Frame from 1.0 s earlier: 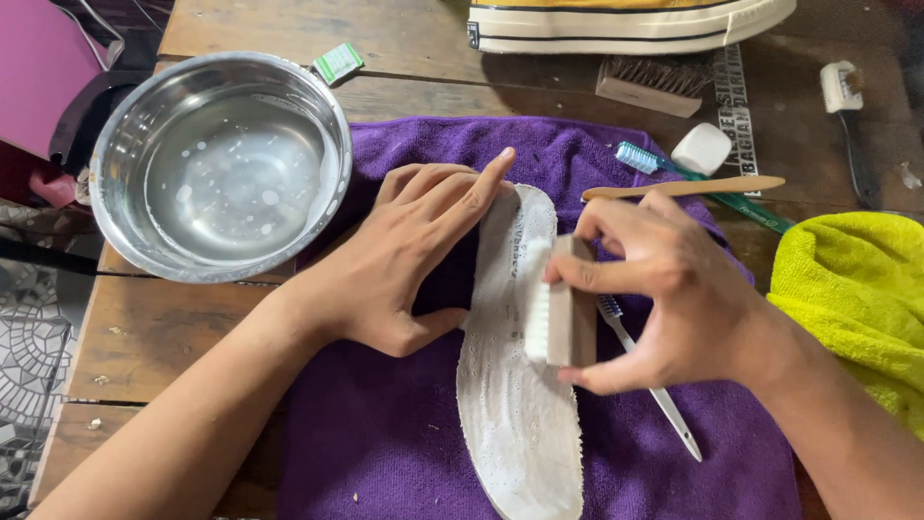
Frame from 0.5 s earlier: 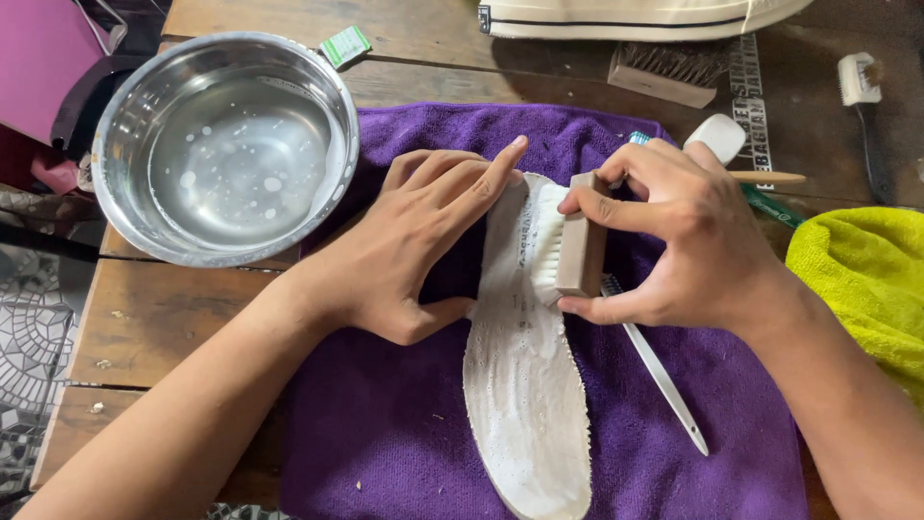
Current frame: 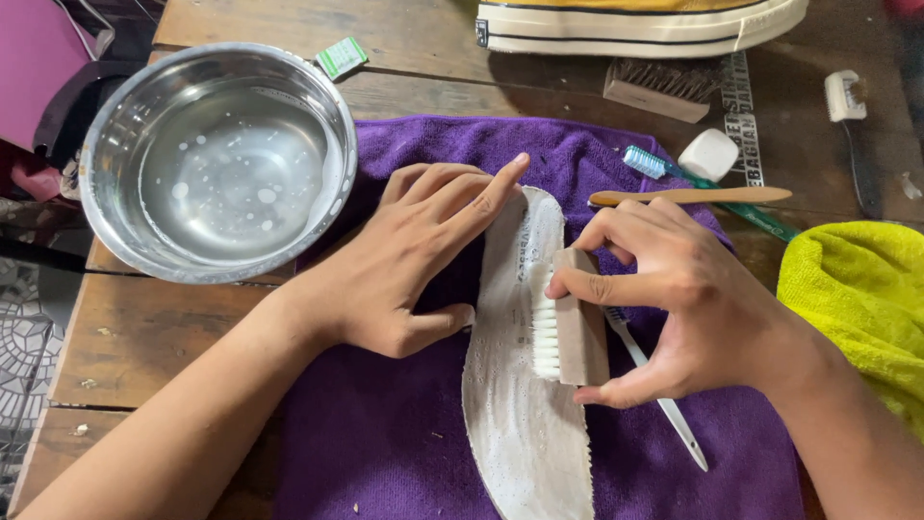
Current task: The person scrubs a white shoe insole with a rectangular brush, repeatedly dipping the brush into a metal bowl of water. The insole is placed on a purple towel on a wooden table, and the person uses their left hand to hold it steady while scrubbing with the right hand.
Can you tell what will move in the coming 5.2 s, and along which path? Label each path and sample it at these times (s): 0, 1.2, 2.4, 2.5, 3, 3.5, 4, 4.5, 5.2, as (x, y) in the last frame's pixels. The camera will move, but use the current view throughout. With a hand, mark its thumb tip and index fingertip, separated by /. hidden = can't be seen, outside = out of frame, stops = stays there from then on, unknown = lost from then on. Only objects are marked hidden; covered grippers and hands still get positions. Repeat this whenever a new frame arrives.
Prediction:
wooden scrub brush with white bristles: (572, 321) (554, 243) (531, 303) (536, 283) (530, 247) (546, 224) (576, 336) (579, 285) (564, 312)
left hand: (468, 331)/(524, 166) (482, 339)/(511, 151) (486, 337)/(508, 151) (485, 333)/(509, 151) (483, 337)/(499, 141) (487, 338)/(506, 146) (486, 337)/(525, 162) stops
right hand: (563, 400)/(551, 296) (541, 316)/(547, 218) (522, 366)/(532, 258) (522, 354)/(537, 252) (506, 323)/(537, 220) (522, 309)/(553, 212) (567, 399)/(557, 298) (569, 361)/(569, 279) (551, 381)/(545, 295)

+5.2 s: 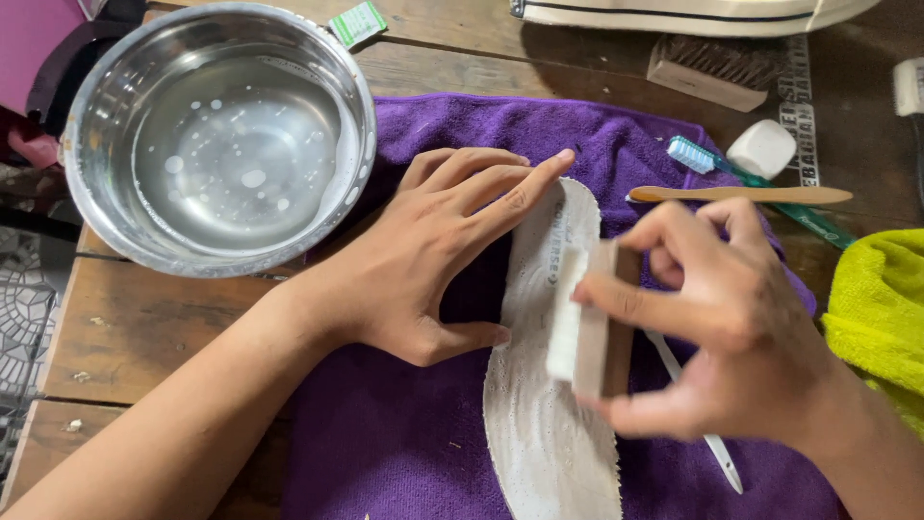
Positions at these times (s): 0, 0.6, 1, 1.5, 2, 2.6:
wooden scrub brush with white bristles: (593, 321) (573, 331) (542, 423) (549, 340) (542, 463) (586, 386)
right hand: (574, 393)/(574, 302) (546, 405)/(549, 312) (535, 484)/(522, 372) (528, 442)/(529, 344) (543, 482)/(528, 425) (592, 464)/(569, 366)

